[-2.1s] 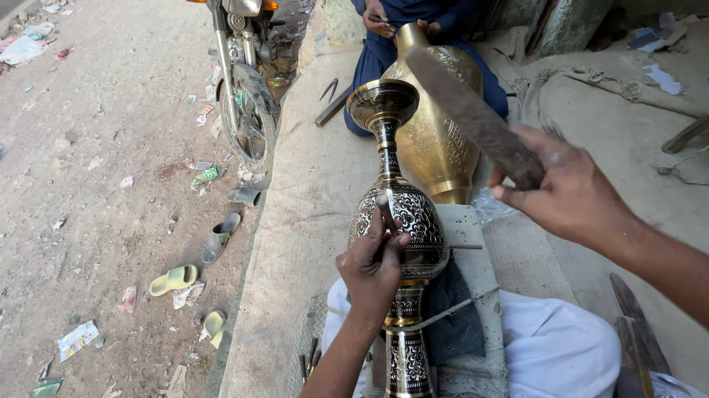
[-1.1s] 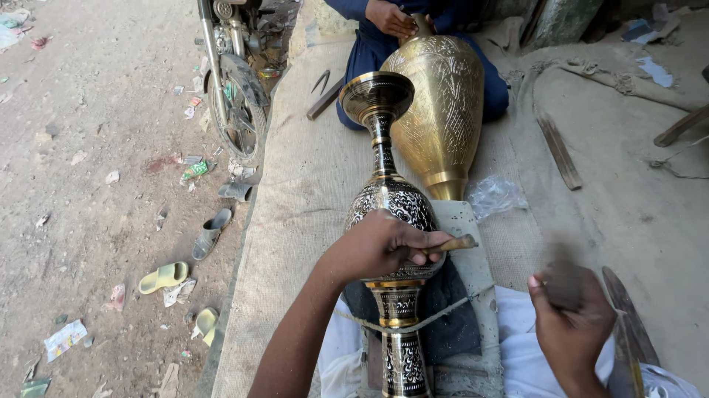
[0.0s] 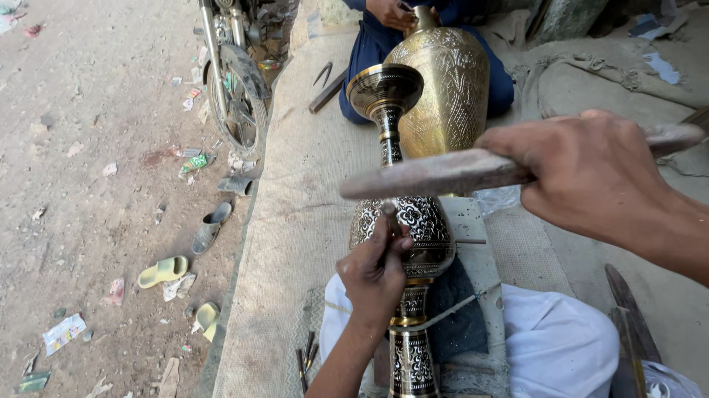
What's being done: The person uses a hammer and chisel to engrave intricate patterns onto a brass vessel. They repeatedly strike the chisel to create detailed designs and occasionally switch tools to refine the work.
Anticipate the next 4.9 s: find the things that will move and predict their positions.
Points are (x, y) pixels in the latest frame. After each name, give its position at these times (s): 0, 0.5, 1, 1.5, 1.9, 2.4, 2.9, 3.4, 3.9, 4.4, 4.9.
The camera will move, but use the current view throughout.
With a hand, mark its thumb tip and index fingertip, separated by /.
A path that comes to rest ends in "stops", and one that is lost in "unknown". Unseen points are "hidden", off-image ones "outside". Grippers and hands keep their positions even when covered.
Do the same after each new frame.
flat wooden striking stick: (515, 164) (492, 170) (515, 161) (481, 136) (467, 167) (526, 190) (522, 196) (571, 210) (547, 252) (515, 163) (471, 170)
small metal chisel: (392, 222) (381, 236) (404, 210) (382, 221) (368, 237) (407, 209) (418, 223) (437, 233) (415, 218) (402, 228) (380, 241)
left hand: (388, 241)/(389, 205) (391, 243)/(370, 218) (409, 234)/(412, 210) (388, 233)/(385, 206) (386, 243)/(369, 220) (405, 231)/(410, 200) (407, 236)/(426, 219) (413, 244)/(440, 224) (405, 237)/(414, 207) (392, 240)/(405, 215) (385, 250)/(376, 220)
right hand: (524, 171)/(491, 159) (536, 183)/(503, 166) (526, 203)/(515, 173) (529, 182)/(497, 155) (510, 165)/(470, 153) (541, 191)/(514, 183) (537, 213)/(518, 183) (548, 236)/(559, 214) (539, 269)/(542, 246) (546, 203)/(522, 179) (517, 189)/(484, 162)

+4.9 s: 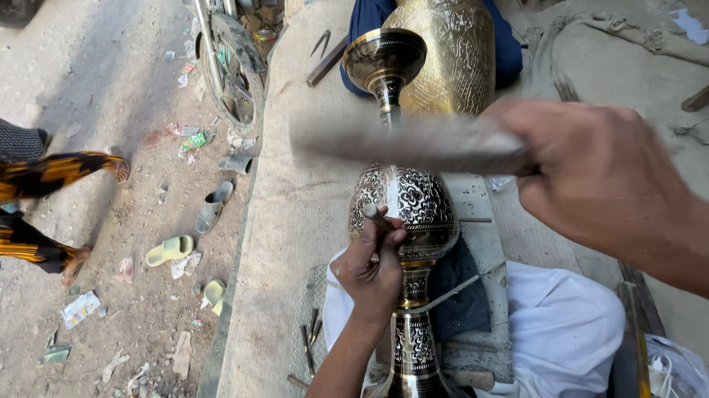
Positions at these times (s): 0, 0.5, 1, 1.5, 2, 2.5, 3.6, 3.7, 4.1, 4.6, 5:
flat wooden striking stick: (476, 146) (511, 175) (550, 180) (570, 153) (639, 199) (490, 353) (524, 287) (536, 256) (531, 156) (520, 120) (600, 202)
small metal chisel: (380, 222) (383, 231) (405, 208) (423, 219) (427, 240) (345, 300) (348, 213) (368, 194) (383, 194) (413, 196) (447, 214)
left hand: (386, 231)/(375, 201) (382, 239)/(375, 208) (394, 227)/(408, 199) (401, 230)/(426, 206) (401, 243)/(426, 232) (366, 318)/(358, 293) (371, 236)/(355, 204) (388, 219)/(366, 182) (399, 211)/(382, 181) (405, 213)/(417, 182) (425, 226)/(450, 211)
right hand: (526, 167)/(490, 137) (538, 176)/(500, 149) (553, 186)/(529, 166) (547, 210)/(544, 176) (553, 227)/(566, 209) (487, 387)/(483, 360) (491, 330)/(502, 299) (508, 295)/(527, 266) (548, 182)/(531, 139) (538, 167)/(525, 143) (556, 225)/(572, 206)

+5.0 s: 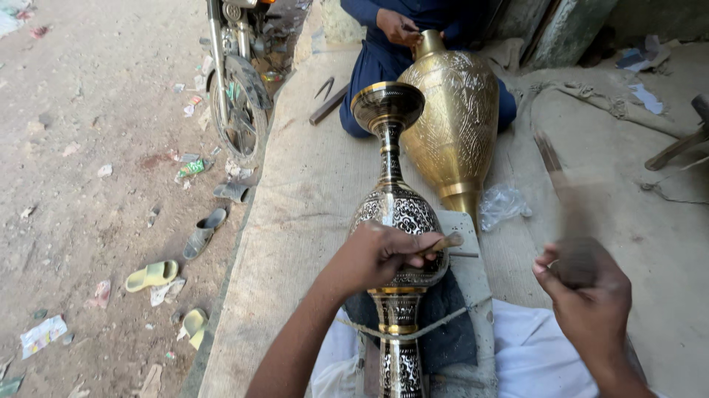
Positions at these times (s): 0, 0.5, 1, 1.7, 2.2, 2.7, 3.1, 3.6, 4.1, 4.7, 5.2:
flat wooden striking stick: (576, 243) (536, 264) (496, 175) (500, 175) (528, 205) (509, 181) (474, 167) (528, 177) (505, 193) (528, 253) (527, 260)
small metal chisel: (438, 247) (384, 218) (388, 226) (373, 245) (398, 220) (383, 234) (357, 246) (392, 221) (404, 229) (434, 252) (422, 239)
left hand: (416, 257)/(440, 244) (394, 238)/(385, 207) (387, 240)/(387, 214) (385, 254)/(372, 226) (402, 245)/(404, 217) (383, 246)/(388, 223) (377, 253)/(358, 230) (397, 241)/(396, 213) (395, 245)/(410, 225) (405, 262)/(438, 242) (403, 250)/(427, 231)
right hand: (538, 263)/(551, 245) (522, 284)/(532, 259) (509, 190)/(485, 166) (511, 179)/(467, 157) (545, 212)/(516, 198) (513, 187)/(481, 162) (472, 175)/(455, 165) (546, 184)/(527, 185) (517, 206)/(490, 177) (545, 258)/(549, 242) (536, 276)/(536, 252)

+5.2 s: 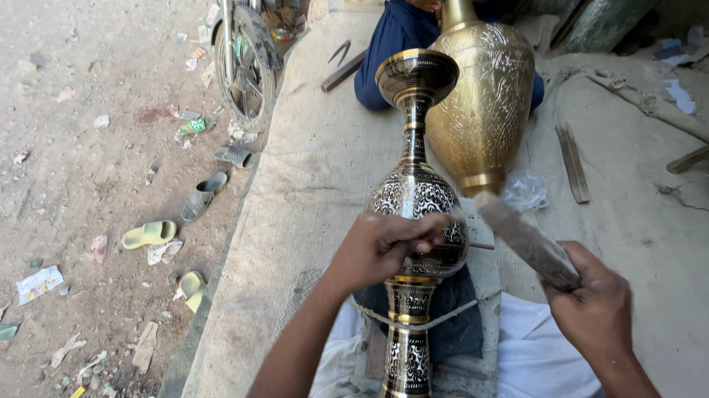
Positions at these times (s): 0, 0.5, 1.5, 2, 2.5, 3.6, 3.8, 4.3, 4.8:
flat wooden striking stick: (543, 256) (534, 189) (518, 216) (517, 174) (535, 244) outside outside (471, 362) (515, 264)
small metal chisel: (439, 227) (425, 227) (413, 229) (407, 231) (437, 243) (327, 318) (318, 314) (331, 280) (408, 205)
black engraved brass vase: (415, 224) (415, 224) (415, 224) (415, 224) (415, 224) (400, 221) (404, 220) (416, 224) (416, 224)
left hand: (417, 236)/(447, 218) (405, 239)/(430, 212) (392, 254)/(392, 236) (398, 241)/(414, 214) (405, 251)/(441, 233) (344, 336)/(334, 310) (331, 334)/(323, 307) (347, 305)/(340, 273) (413, 226)/(408, 190)
right hand: (550, 273)/(553, 249) (556, 208)/(541, 189) (548, 223)/(507, 181) (527, 219)/(519, 194) (560, 254)/(562, 229) outside/(423, 397) outside/(426, 391) outside/(447, 366) (518, 281)/(517, 246)

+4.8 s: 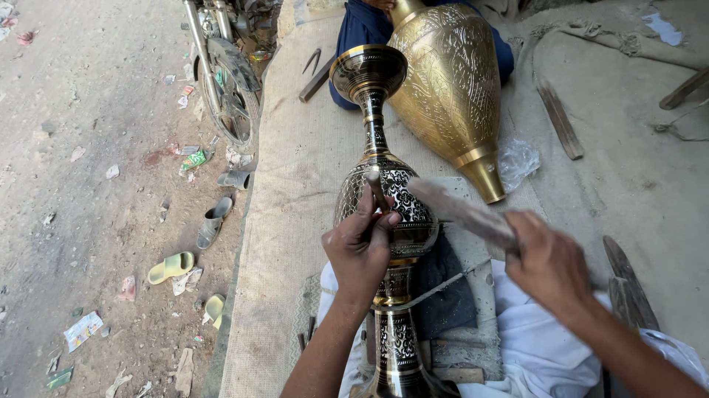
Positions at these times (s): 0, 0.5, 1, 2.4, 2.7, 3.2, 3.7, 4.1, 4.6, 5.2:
flat wooden striking stick: (504, 232) (472, 126) (527, 214) (461, 128) (464, 145) (533, 176) (490, 117) (436, 128) (502, 141) (520, 128)
small metal chisel: (379, 195) (384, 200) (434, 215) (379, 207) (371, 218) (386, 193) (385, 205) (356, 216) (379, 200) (408, 203)
left hand: (389, 213)/(375, 180) (382, 218)/(381, 188) (405, 229)/(435, 204) (376, 222)/(375, 192) (376, 226)/(365, 199) (390, 215)/(389, 193) (385, 218)/(393, 195) (371, 226)/(356, 199) (389, 215)/(382, 185) (392, 222)/(408, 198)
right hand: (510, 248)/(503, 214) (515, 163)/(488, 149) (523, 234)/(531, 209) (500, 142)/(471, 123) (498, 159)/(459, 130) (530, 179)/(517, 171) (499, 173)/(487, 153) (493, 142)/(468, 142) (525, 155)/(509, 147) (506, 191)/(500, 164)

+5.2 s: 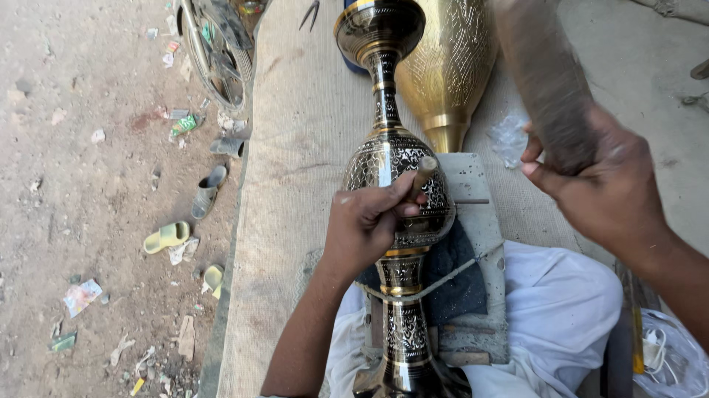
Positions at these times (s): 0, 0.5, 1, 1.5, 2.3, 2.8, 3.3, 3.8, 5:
flat wooden striking stick: (554, 99) (534, 207) (526, 215) (526, 147) (445, 129) (534, 154) (552, 159) (644, 190) (547, 328)
small metal chisel: (420, 182) (436, 203) (411, 186) (392, 198) (368, 215) (394, 198) (416, 200) (432, 215) (301, 392)
left hand: (402, 202)/(421, 178) (408, 215)/(436, 204) (399, 205)/(415, 176) (384, 212)/(394, 182) (376, 223)/(366, 200) (388, 212)/(396, 186) (397, 217)/(420, 192) (394, 228)/(429, 205) (307, 397)/(300, 380)
right hand: (531, 172)/(526, 141) (543, 214)/(557, 194) (536, 228)/(528, 197) (567, 165)/(533, 137) (513, 141)/(468, 111) (551, 172)/(527, 150) (547, 187)/(539, 155) (551, 216)/(563, 201) (535, 325)/(540, 307)

